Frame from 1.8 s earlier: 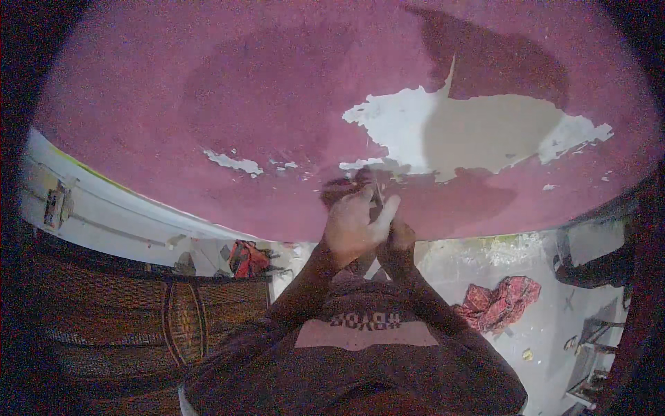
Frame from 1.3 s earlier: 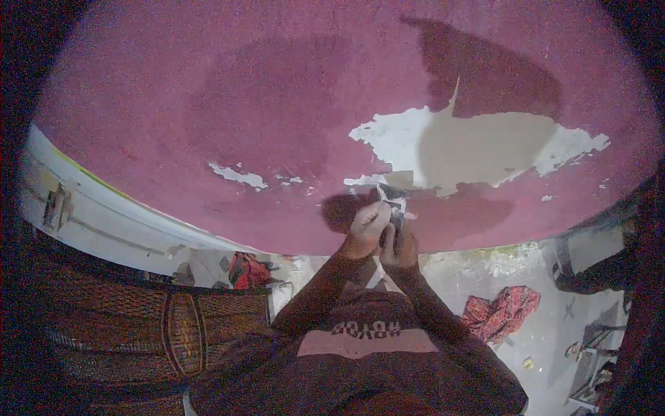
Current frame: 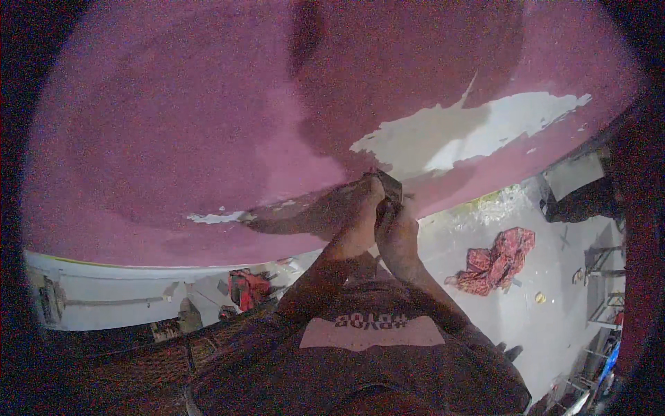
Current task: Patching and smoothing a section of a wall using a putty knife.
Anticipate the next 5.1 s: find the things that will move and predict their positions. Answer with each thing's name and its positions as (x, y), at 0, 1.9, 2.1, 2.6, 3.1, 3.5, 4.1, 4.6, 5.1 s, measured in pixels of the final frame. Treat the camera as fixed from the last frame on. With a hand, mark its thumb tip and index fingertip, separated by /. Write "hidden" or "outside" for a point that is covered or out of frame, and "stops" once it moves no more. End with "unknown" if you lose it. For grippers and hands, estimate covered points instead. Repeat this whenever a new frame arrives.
left hand: (374, 175)/(395, 184) (371, 174)/(380, 185) (377, 180)/(382, 169) (373, 176)/(389, 180) (383, 201)/(384, 208) (382, 193)/(386, 208) (380, 187)/(390, 193) (376, 201)/(382, 198) (374, 186)/(383, 198)
right hand: (381, 208)/(386, 206) (382, 203)/(376, 206) (377, 209)/(381, 204) (393, 210)/(389, 193) (383, 222)/(386, 209) (380, 225)/(381, 222) (386, 218)/(379, 215) (377, 216)/(376, 214) (370, 225)/(376, 222)

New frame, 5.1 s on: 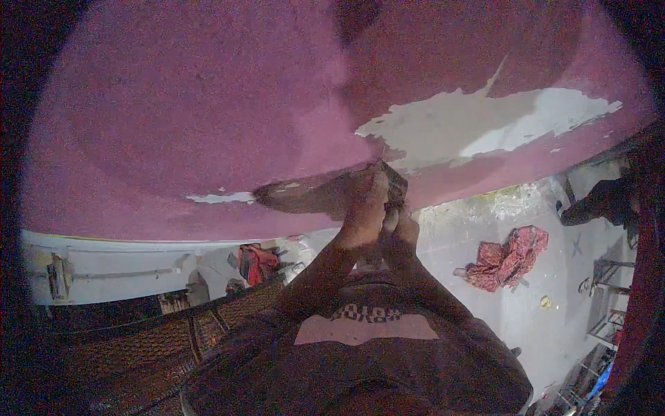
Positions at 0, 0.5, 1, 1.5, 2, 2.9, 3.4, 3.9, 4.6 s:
metal putty knife with wooden handle: (397, 193) (403, 190) (401, 188) (398, 191) (403, 187) (480, 168) (466, 166) (444, 165) (427, 178)
left hand: (386, 173)/(394, 185) (388, 163)/(404, 180) (385, 163)/(401, 180) (380, 167)/(395, 184) (384, 167)/(400, 177) (358, 164)/(356, 137) (354, 169)/(360, 145) (349, 168)/(356, 145) (365, 165)/(312, 143)
right hand: (380, 211)/(386, 208) (391, 206)/(387, 207) (390, 202)/(395, 194) (388, 203)/(390, 199) (396, 202)/(393, 199) (492, 185)/(500, 181) (490, 177)/(490, 175) (465, 175)/(466, 169) (433, 190)/(433, 194)

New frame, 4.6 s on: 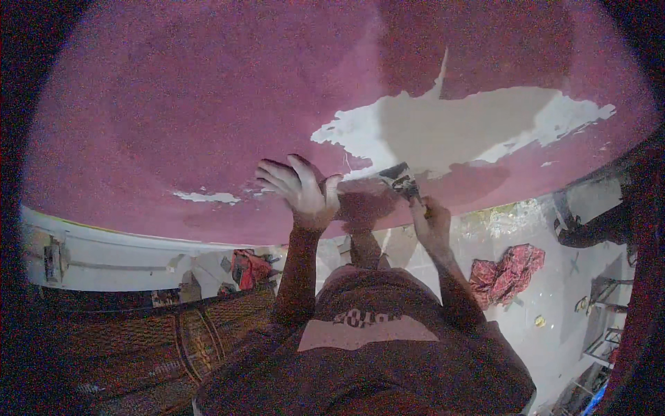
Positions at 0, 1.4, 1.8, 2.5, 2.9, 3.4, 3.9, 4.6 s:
metal putty knife with wooden handle: (408, 190) (395, 193) (439, 186) (450, 156) (448, 157) (425, 151) (424, 154) (408, 154)
left hand: (338, 174)/(287, 150) (328, 177)/(302, 151) (338, 173)/(309, 148) (347, 182)/(333, 154) (348, 181)/(326, 149) (372, 178)/(311, 151) (400, 170)/(319, 170) (391, 176)/(321, 171)
right hand: (413, 202)/(414, 206) (402, 219)/(405, 218) (459, 204)/(463, 203) (479, 177)/(489, 178) (482, 175)/(491, 176) (456, 171)/(468, 164) (460, 173)/(463, 165) (436, 162)/(441, 161)

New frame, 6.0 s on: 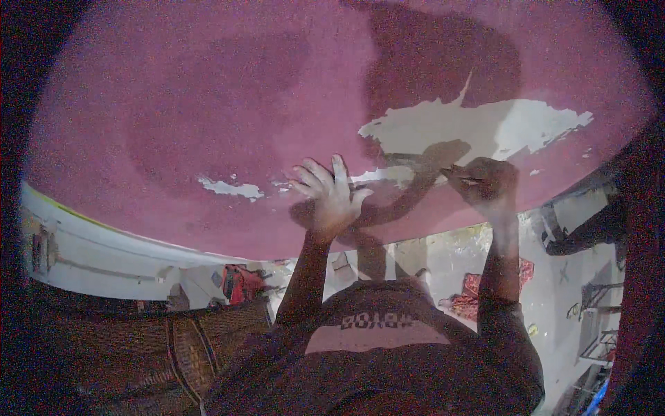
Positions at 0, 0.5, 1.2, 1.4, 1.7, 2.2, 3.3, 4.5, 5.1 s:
metal putty knife with wooden handle: (431, 167) (429, 165) (449, 158) (443, 158) (443, 173) (419, 181) (409, 208) (402, 190) (406, 208)
right hand: (471, 171)/(479, 170) (451, 165)/(461, 165) (464, 167)/(480, 174) (469, 170)/(479, 173) (460, 190)/(465, 190) (441, 191)/(447, 192) (404, 218)/(405, 216) (398, 199)/(398, 204) (400, 208)/(396, 220)

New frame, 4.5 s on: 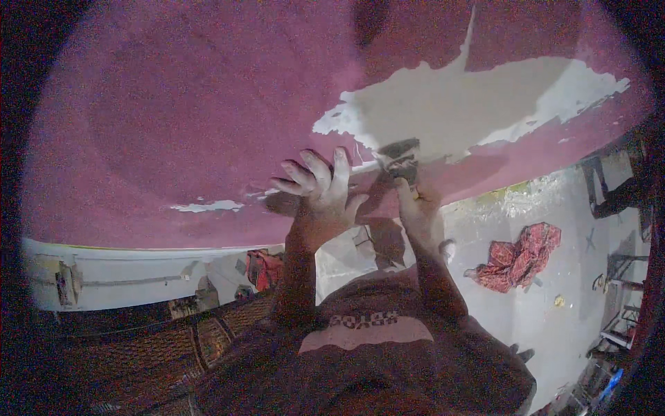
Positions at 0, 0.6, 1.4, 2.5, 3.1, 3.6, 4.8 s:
metal putty knife with wooden handle: (405, 171) (412, 192) (414, 175) (438, 157) (453, 151) (430, 158) (441, 183)
left hand: (364, 194)/(336, 152) (364, 192)/(337, 151) (367, 188)/(343, 145) (365, 167)/(365, 171) (361, 160)/(363, 171) (360, 173)/(360, 176) (365, 180)/(367, 181)
right hand: (401, 183)/(402, 188) (404, 194)/(401, 206) (410, 188)/(410, 197) (476, 170)/(481, 166) (477, 175)/(481, 164) (456, 168)/(463, 159) (469, 197)/(467, 180)

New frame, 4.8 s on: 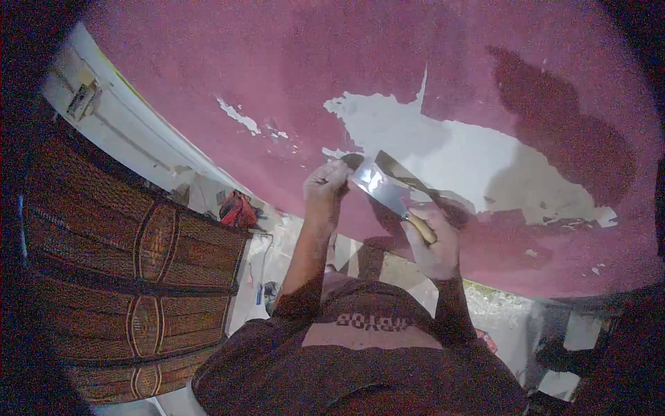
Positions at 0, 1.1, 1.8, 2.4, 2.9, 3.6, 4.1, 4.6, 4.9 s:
metal putty knife with wooden handle: (393, 201) (393, 186) (396, 197) (390, 201) (414, 193) (395, 135) (389, 129) (398, 121) (400, 125)
left hand: (345, 167)/(347, 169) (321, 147)/(327, 133) (330, 131)/(337, 105) (343, 157)/(318, 114) (326, 138)/(288, 88) (339, 149)/(320, 106) unknown
right hand: (408, 226)/(414, 212) (400, 203)/(409, 202) (394, 214)/(395, 216) (385, 210)/(382, 222) (422, 221)/(430, 229) (411, 157)/(429, 155) (406, 147)/(429, 157) (419, 143)/(444, 149) (427, 145)/(448, 149)

